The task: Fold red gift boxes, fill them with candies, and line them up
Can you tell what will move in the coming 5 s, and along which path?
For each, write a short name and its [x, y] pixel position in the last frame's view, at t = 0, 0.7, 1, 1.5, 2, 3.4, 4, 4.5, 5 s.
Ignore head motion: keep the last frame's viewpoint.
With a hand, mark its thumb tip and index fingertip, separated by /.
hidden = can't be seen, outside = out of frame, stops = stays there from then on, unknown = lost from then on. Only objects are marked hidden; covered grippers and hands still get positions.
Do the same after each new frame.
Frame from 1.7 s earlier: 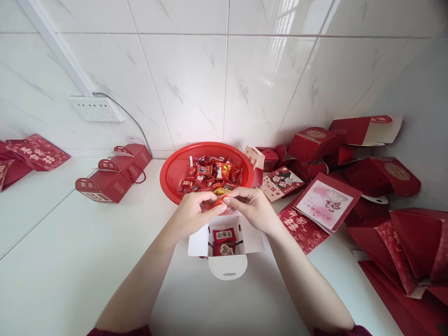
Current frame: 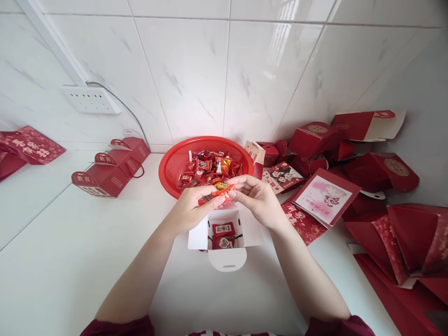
small orange-red wrapped candy: [223, 195] [225, 203] [223, 206] [223, 225] hidden hidden hidden hidden hidden
red gift box with cord handles: [225, 237] [225, 237] [225, 237] [225, 237] [225, 237] [227, 238] [228, 247] [229, 247] [232, 251]
left hand: [225, 197]/[223, 203] [221, 196]/[211, 209] [221, 199]/[210, 212] [208, 199]/[204, 207] [188, 215]/[186, 222] [218, 245]/[219, 222] [217, 252]/[212, 215] [219, 255]/[227, 229] [234, 267]/[241, 234]
right hand: [231, 193]/[229, 184] [231, 197]/[233, 196] [229, 205]/[230, 201] [223, 226]/[225, 224] [262, 215]/[256, 216] [239, 240]/[244, 210] [241, 253]/[237, 226] [243, 256]/[232, 241] [248, 251]/[237, 239]

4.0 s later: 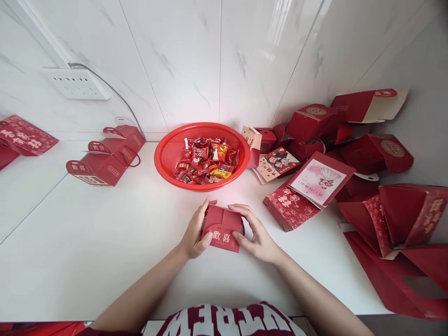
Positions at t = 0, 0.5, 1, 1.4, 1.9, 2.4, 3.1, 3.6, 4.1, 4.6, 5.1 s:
red gift box with cord handles: [223, 228] [223, 228] [226, 231] [226, 229] [226, 229] [217, 232] [217, 233] [217, 233] [216, 232] [214, 233] [198, 233]
left hand: [213, 233]/[208, 200] [214, 235]/[221, 212] [228, 245]/[234, 215] [237, 251]/[234, 216] [218, 237]/[226, 214] [212, 229]/[217, 205] [220, 236]/[224, 210] [214, 233]/[223, 210] [205, 227]/[215, 207] [206, 228]/[221, 213] [199, 245]/[203, 213]
right hand: [235, 232]/[231, 209] [237, 235]/[226, 223] [242, 231]/[231, 220] [246, 230]/[237, 223] [241, 234]/[232, 226] [229, 262]/[220, 249] [229, 253]/[222, 236] [228, 249]/[220, 235] [229, 253]/[220, 235] [228, 246]/[218, 235] [241, 239]/[231, 236]

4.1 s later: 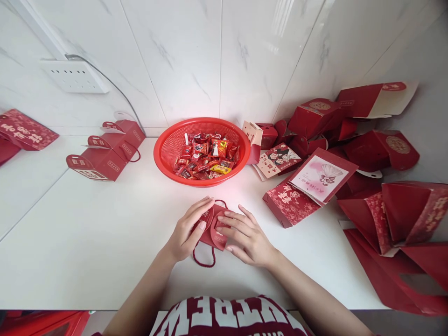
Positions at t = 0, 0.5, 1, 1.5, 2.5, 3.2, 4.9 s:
red gift box with cord handles: [214, 227] [212, 228] [196, 229] [181, 217] [79, 193] stops
left hand: [203, 221]/[214, 202] [205, 223]/[219, 208] [197, 239]/[201, 208] [190, 225]/[180, 200] [79, 188]/[67, 181] [80, 186]/[69, 179] [87, 172]/[76, 162]
right hand: [227, 247]/[218, 230] [226, 241]/[216, 230] [239, 234]/[229, 231] [241, 232]/[232, 229] [240, 229]/[231, 225] [239, 229]/[229, 226] [241, 227]/[232, 224]

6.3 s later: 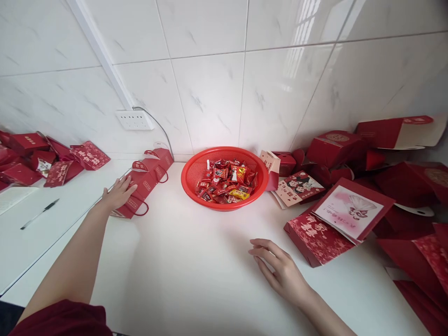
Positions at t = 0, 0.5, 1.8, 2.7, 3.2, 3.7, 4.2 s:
red box with pink picture panel: [351, 210] [351, 210] [332, 206] [409, 150] [340, 176] stops
red floral-patterned box: [316, 236] [316, 236] [316, 236] [328, 155] [303, 172] [301, 176] [301, 176]
left hand: [138, 186]/[130, 177] [139, 175]/[127, 164] [249, 245]/[263, 229] [304, 166]/[304, 156] [297, 196]/[294, 175] [288, 255]/[300, 245] [234, 254]/[248, 247]
right hand: [262, 259]/[251, 255] [336, 262]/[322, 250] [355, 228]/[347, 223] [432, 173]/[405, 179] [396, 152]/[388, 156] unknown

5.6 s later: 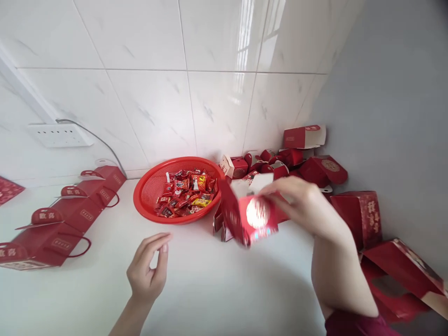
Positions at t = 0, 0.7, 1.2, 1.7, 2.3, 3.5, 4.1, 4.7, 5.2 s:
red box with pink picture panel: [278, 176] [278, 176] [278, 176] [278, 176] [245, 240] [259, 151] stops
red floral-patterned box: [249, 181] [249, 181] [240, 203] [230, 215] [230, 215] [230, 215] [255, 194] [300, 157] [300, 157]
red box with round gold emblem: [250, 211] [240, 177] stops
red gift box with cream interior: [305, 137] [305, 130] [293, 109] [201, 273] [185, 280] [197, 248] [195, 262] [208, 254] [211, 255]
left hand: [167, 247]/[174, 237] [226, 252]/[226, 228] [226, 233]/[229, 219] [194, 235]/[196, 236] [173, 291]/[184, 281] [172, 266]/[173, 267] [176, 242]/[169, 253] [192, 245]/[191, 250] [192, 253]/[183, 259]
right hand: [267, 195]/[258, 195] [299, 135]/[301, 129] [328, 129]/[328, 115] [232, 264]/[236, 286] [248, 256]/[243, 238] [237, 219]/[221, 201] [271, 194]/[269, 186] [235, 234]/[229, 234] [228, 253]/[246, 259]

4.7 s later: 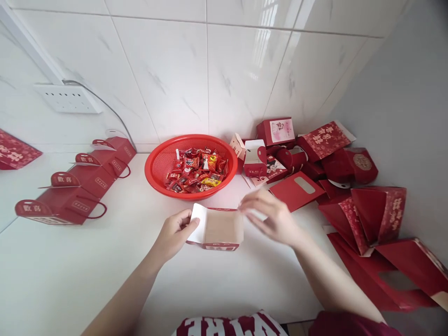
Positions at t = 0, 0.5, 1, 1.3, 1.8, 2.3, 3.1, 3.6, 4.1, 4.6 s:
left hand: [201, 219]/[199, 224] [200, 226]/[192, 230] [202, 230]/[192, 238] [204, 233]/[212, 226] [216, 250]/[214, 247] [221, 254]/[209, 214] [221, 251]/[209, 207] [212, 245]/[201, 199] stops
right hand: [246, 213]/[240, 212] [236, 230]/[253, 237] [230, 223]/[240, 235] [225, 232]/[223, 234] [224, 251]/[221, 248] [229, 236]/[223, 242] [226, 208]/[217, 211] [220, 189]/[215, 190] [209, 181]/[204, 183] [203, 171]/[195, 174]

